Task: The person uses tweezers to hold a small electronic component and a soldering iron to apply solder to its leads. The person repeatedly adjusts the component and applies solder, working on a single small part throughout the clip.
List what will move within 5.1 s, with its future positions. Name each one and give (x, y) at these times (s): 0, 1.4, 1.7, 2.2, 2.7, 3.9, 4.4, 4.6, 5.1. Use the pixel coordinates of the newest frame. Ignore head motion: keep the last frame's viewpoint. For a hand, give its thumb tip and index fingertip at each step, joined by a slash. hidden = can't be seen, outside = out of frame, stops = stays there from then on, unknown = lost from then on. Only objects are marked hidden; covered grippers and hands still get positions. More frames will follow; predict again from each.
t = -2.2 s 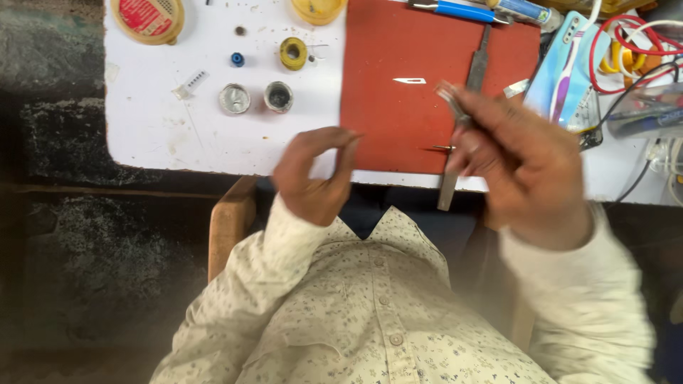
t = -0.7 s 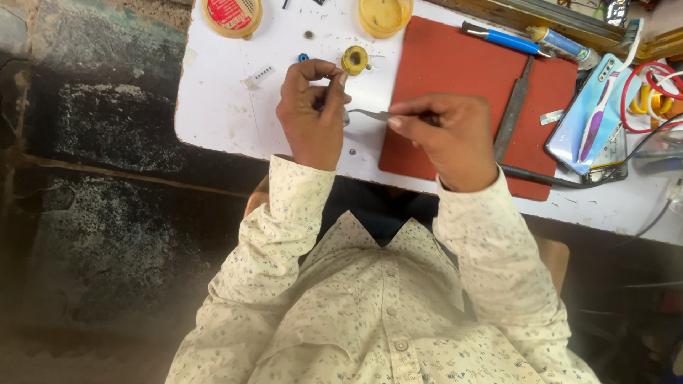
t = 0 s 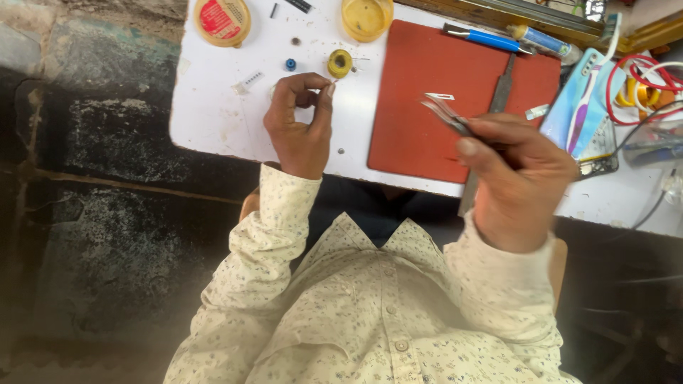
curved metal tweezers: (461, 126) (449, 170) (449, 169) (450, 171) (450, 173) (512, 131) (508, 130) stops
tiny electronic component with leads: (334, 82) (412, 142) (414, 143) (414, 145) (416, 146) (410, 130) (435, 141) stops
left hand: (330, 89)/(322, 85) (404, 147)/(408, 144) (402, 150)/(407, 147) (403, 150)/(407, 144) (403, 151)/(406, 148) (401, 134)/(400, 130) (428, 144)/(426, 138) stops
right hand: (462, 142)/(479, 122) (450, 181)/(468, 178) (449, 181)/(467, 177) (452, 181)/(469, 178) (450, 183)/(469, 180) (517, 141)/(524, 135) (512, 138)/(519, 132) stops

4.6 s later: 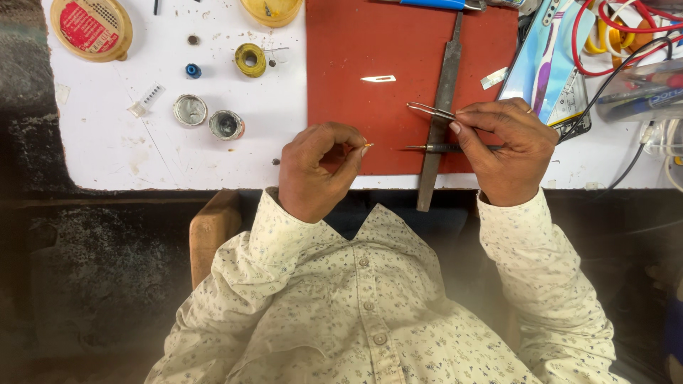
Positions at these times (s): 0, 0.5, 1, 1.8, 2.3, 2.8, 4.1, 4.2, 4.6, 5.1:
curved metal tweezers: (450, 116) (451, 116) (467, 158) (465, 160) (461, 157) (459, 156) (459, 154) (459, 154) (463, 152) (446, 124)
tiny electronic component with leads: (368, 145) (371, 144) (398, 152) (406, 148) (406, 147) (407, 147) (411, 148) (412, 148) (409, 146) (363, 129)
left hand: (363, 148)/(358, 145) (365, 148)/(359, 145) (392, 154)/(388, 150) (398, 148)/(398, 146) (397, 148)/(399, 146) (399, 149)/(402, 146) (399, 147)/(403, 146) (399, 148)/(403, 146) (401, 147)/(403, 145) (359, 131)/(354, 130)
right hand: (456, 123)/(461, 117) (459, 124)/(462, 120) (473, 160)/(482, 156) (471, 162)/(477, 158) (467, 158)/(471, 157) (465, 156)/(469, 155) (465, 155)/(469, 154) (466, 156)/(468, 155) (471, 152)/(475, 151) (451, 123)/(455, 122)

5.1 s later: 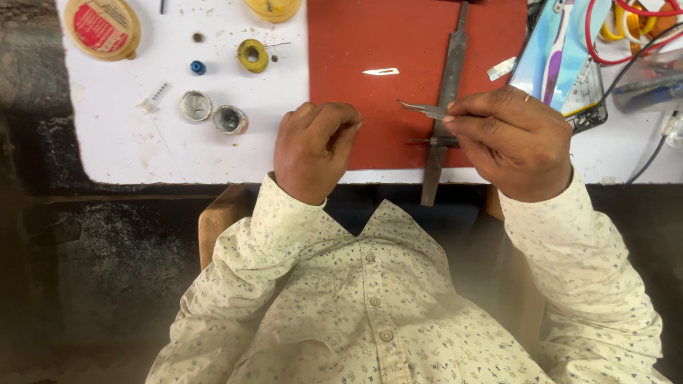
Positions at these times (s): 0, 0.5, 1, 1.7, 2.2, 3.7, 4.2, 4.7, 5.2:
curved metal tweezers: (444, 114) (438, 144) (450, 137) (447, 71) (437, 72) (446, 74) stops
left hand: (358, 124)/(352, 122) (364, 131)/(361, 129) (366, 133)/(361, 130) (347, 122)/(337, 120) (346, 124)/(338, 123) (347, 128)/(339, 126) (350, 128)/(341, 125) (344, 127)/(334, 122) (345, 130)/(336, 125)
right hand: (450, 114)/(452, 113) (438, 154)/(441, 153) (459, 147)/(464, 134) (456, 77)/(454, 66) (404, 77)/(399, 69) (437, 127)/(431, 130) (417, 155)/(407, 146) (405, 167)/(383, 153) (417, 166)/(390, 149)

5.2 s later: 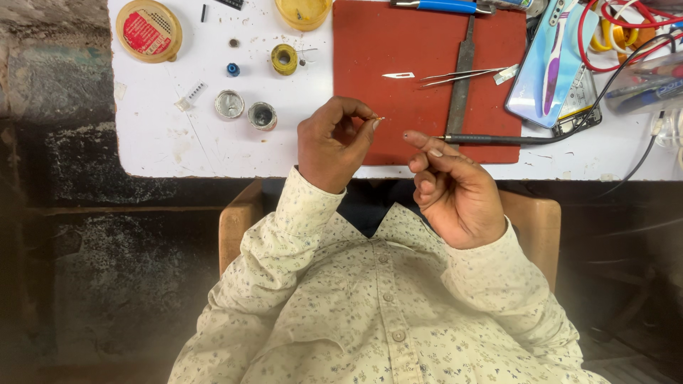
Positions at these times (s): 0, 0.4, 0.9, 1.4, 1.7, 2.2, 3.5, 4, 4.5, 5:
tiny electronic component with leads: (380, 118) (388, 130) (395, 141) (395, 142) (395, 142) (395, 140) (383, 125) (363, 109) (373, 119) (372, 122)
left hand: (374, 122)/(366, 117) (380, 134)/(373, 127) (387, 147)/(381, 137) (387, 147)/(382, 139) (387, 147)/(381, 139) (388, 144)/(382, 137) (377, 128)/(369, 125) (354, 116)/(353, 111) (366, 122)/(360, 117) (367, 125)/(357, 117)
right hand: (441, 153)/(415, 138) (440, 159)/(423, 137) (421, 156)/(406, 140) (419, 156)/(405, 140) (418, 155)/(404, 141) (419, 154)/(406, 140) (458, 139)/(451, 127) (471, 132)/(473, 128) (411, 186)/(415, 172) (437, 189)/(421, 172)

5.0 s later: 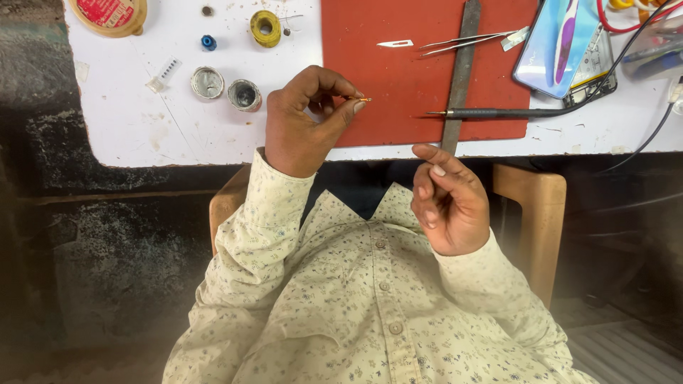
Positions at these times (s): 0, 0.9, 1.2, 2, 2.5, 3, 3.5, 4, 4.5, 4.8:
tiny electronic component with leads: (366, 99) (367, 104) (369, 106) (338, 87) (346, 90) (355, 93) (371, 95) (372, 96) (375, 101) (376, 101)
black soldering iron: (480, 113) (480, 113) (480, 113) (480, 113) (480, 113) (480, 113) (480, 113) (488, 103) (547, 85) (487, 83)
left hand: (361, 102)/(349, 94) (358, 108)/(352, 102) (357, 113)/(356, 104) (332, 92)/(320, 89) (340, 95)/(330, 91) (350, 96)/(341, 92) (366, 97)/(356, 94) (367, 98)/(358, 93) (370, 102)/(363, 99) (370, 104)/(363, 101)
right hand: (439, 171)/(421, 153) (379, 109)/(377, 100) (381, 102)/(375, 111) (494, 121)/(501, 50) (495, 101)/(501, 47) (578, 69)/(621, 63) (596, 93)/(608, 66) (518, 113)/(525, 101) (568, 110)/(574, 97) (517, 97)/(526, 84)

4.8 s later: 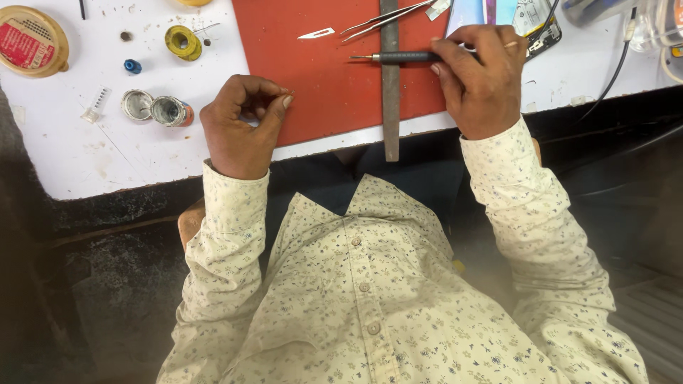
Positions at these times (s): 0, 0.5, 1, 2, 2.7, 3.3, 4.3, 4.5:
curved metal tweezers: (387, 17) (387, 17) (387, 17) (379, 23) outside (387, 34) (397, 50) (392, 46)
tiny electronic component with leads: (291, 94) (291, 90) (293, 81) (309, 63) (186, 99) (218, 45) (273, 72) (274, 72)
left hand: (287, 98)/(276, 96) (287, 94)/(276, 92) (290, 87)/(278, 81) (304, 70)/(293, 66) (189, 105)/(176, 105) (215, 59)/(201, 57) (270, 78)/(260, 78) (270, 77)/(259, 78)
right hand: (439, 65)/(442, 50) (421, 98)/(408, 83) (430, 104)/(420, 86) (379, 20)/outside outside (371, 33)/(364, 20) (388, 44)/(383, 36) (380, 45)/(375, 34)

